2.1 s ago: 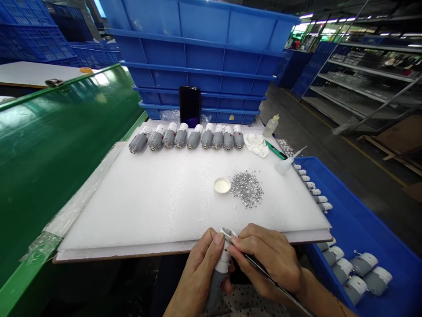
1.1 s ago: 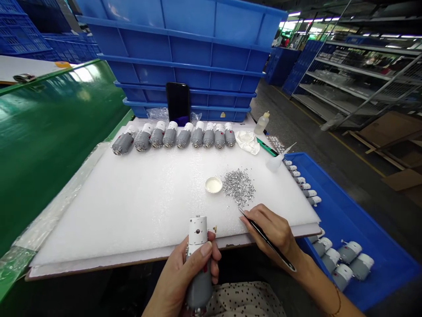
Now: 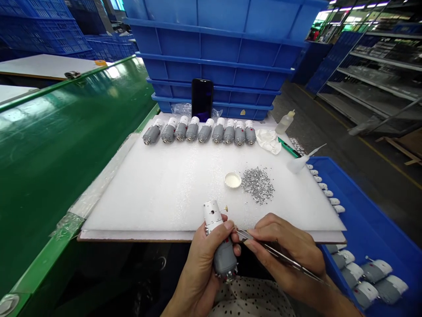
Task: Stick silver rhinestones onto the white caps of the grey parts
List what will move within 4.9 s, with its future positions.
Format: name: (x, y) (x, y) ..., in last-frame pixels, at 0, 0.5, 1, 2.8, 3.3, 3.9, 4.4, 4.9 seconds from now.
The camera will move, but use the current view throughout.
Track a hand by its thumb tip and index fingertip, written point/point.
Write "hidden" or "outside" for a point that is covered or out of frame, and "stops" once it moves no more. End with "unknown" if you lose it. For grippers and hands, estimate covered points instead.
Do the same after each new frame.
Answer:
black tweezers: (280, 256) (278, 256) (291, 206) (288, 195) (298, 245) (287, 239) stops
left hand: (233, 219)/(232, 223) (233, 219)/(232, 222) (222, 215)/(232, 215) unknown
right hand: (252, 239)/(248, 243) (252, 239)/(244, 243) (254, 199)/(263, 213) (257, 179)/(263, 195) (259, 218)/(264, 241) (251, 216)/(256, 238) stops

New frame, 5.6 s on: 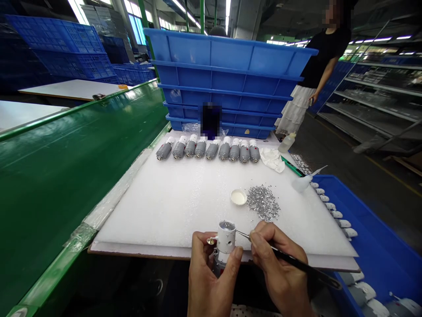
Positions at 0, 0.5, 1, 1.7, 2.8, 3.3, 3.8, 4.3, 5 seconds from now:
grey part with white cap: (226, 260) (232, 252) (236, 265) (239, 280) (236, 274) (231, 262) (233, 257) (234, 249) (224, 248)
black tweezers: (288, 258) (300, 259) (329, 276) (307, 288) (328, 261) (320, 244) (308, 233) (314, 246) (311, 271)
left hand: (236, 242)/(222, 244) (239, 241)/(227, 246) (238, 242)/(229, 225) (239, 237)/(251, 259) (231, 230)/(250, 256) (241, 246)/(224, 222) (232, 236)/(240, 235) (255, 239)/(245, 236) (240, 235)/(233, 230)
right hand: (255, 234)/(260, 257) (257, 234)/(262, 256) (281, 249)/(287, 258) (260, 260)/(257, 260) (285, 237)/(290, 246) (286, 225)/(291, 237) (276, 219)/(286, 234) (279, 227)/(288, 243) (265, 249)/(273, 267)

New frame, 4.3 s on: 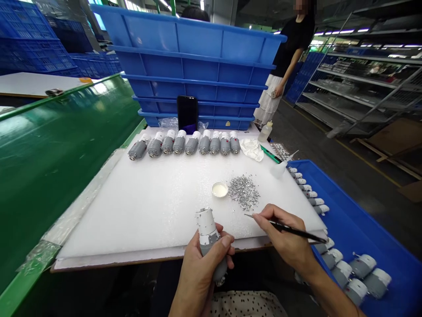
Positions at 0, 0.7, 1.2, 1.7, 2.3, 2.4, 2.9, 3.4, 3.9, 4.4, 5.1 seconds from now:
grey part with white cap: (211, 244) (200, 245) (200, 245) (196, 243) (194, 251) (195, 250) (197, 257) (207, 253) (208, 254) (209, 255) (216, 255)
black tweezers: (286, 228) (279, 253) (271, 242) (266, 204) (236, 184) (237, 184) (255, 191) (272, 221) (270, 227) (277, 231) (275, 235)
left hand: (231, 231)/(223, 229) (215, 230)/(210, 225) (217, 230)/(211, 226) (206, 227)/(206, 223) (201, 231)/(208, 229) (200, 232)/(208, 228) (190, 232)/(214, 231) (197, 233)/(222, 233) (200, 234)/(220, 235) (198, 234)/(220, 227) (202, 235)/(223, 229)
right hand: (255, 215)/(264, 229) (238, 240)/(246, 256) (234, 234)/(244, 253) (231, 201)/(242, 214) (221, 188)/(228, 196) (221, 188)/(228, 196) (228, 188)/(239, 199) (234, 212)/(244, 230) (232, 217)/(243, 235) (237, 216)/(247, 236) (233, 221)/(242, 241)

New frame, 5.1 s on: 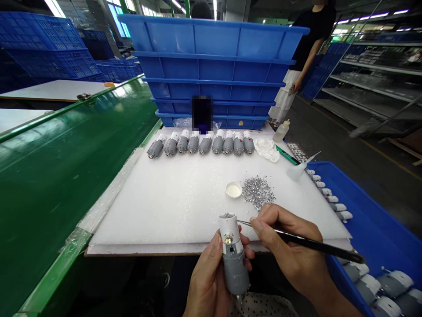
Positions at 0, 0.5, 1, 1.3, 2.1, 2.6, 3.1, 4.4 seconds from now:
grey part with white cap: (233, 254) (232, 255) (228, 252) (227, 253) (228, 258) (226, 262) (225, 251) (225, 249)
black tweezers: (300, 240) (298, 241) (295, 241) (293, 241) (304, 237) (315, 236) (295, 234) (293, 253)
left hand: (219, 233)/(240, 229) (220, 235)/(239, 231) (219, 235)/(229, 233) (219, 236)/(228, 234) (219, 232)/(239, 230) (229, 237)/(246, 240) (235, 242)/(235, 228) (238, 236)/(232, 225)
right hand: (253, 222)/(263, 242) (251, 221)/(260, 241) (250, 223)/(259, 242) (250, 225)/(261, 242) (261, 222)/(267, 236) (274, 218)/(281, 232) (268, 216)/(271, 224) (258, 242)/(264, 256)

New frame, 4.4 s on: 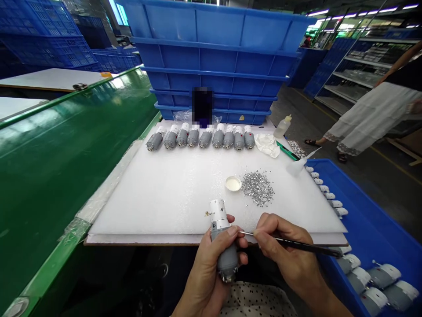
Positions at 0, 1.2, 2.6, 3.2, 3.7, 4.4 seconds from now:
black tweezers: (290, 243) (284, 225) (266, 184) (254, 181) (287, 195) (279, 227)
left hand: (236, 227)/(231, 217) (226, 223)/(225, 217) (215, 220)/(226, 211) (222, 224)/(223, 219) (230, 228)/(224, 224) (234, 229)/(225, 224)
right hand: (256, 233)/(261, 247) (250, 213)/(258, 228) (240, 181)/(250, 192) (237, 182)/(245, 192) (245, 187)/(256, 201) (242, 214)/(250, 232)

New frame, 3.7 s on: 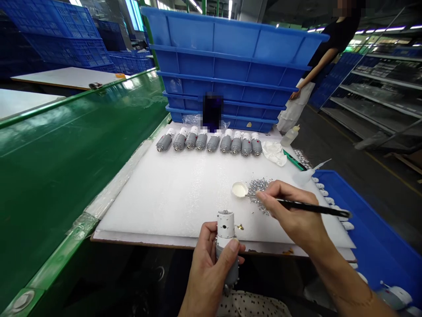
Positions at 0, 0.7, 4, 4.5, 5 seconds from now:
black tweezers: (298, 205) (291, 237) hidden (391, 229) (329, 191)
grey part with white cap: (165, 141) (165, 141) (165, 141) (165, 141) (155, 133)
right hand: (255, 194)/(265, 209) (252, 221)/(260, 240) unknown

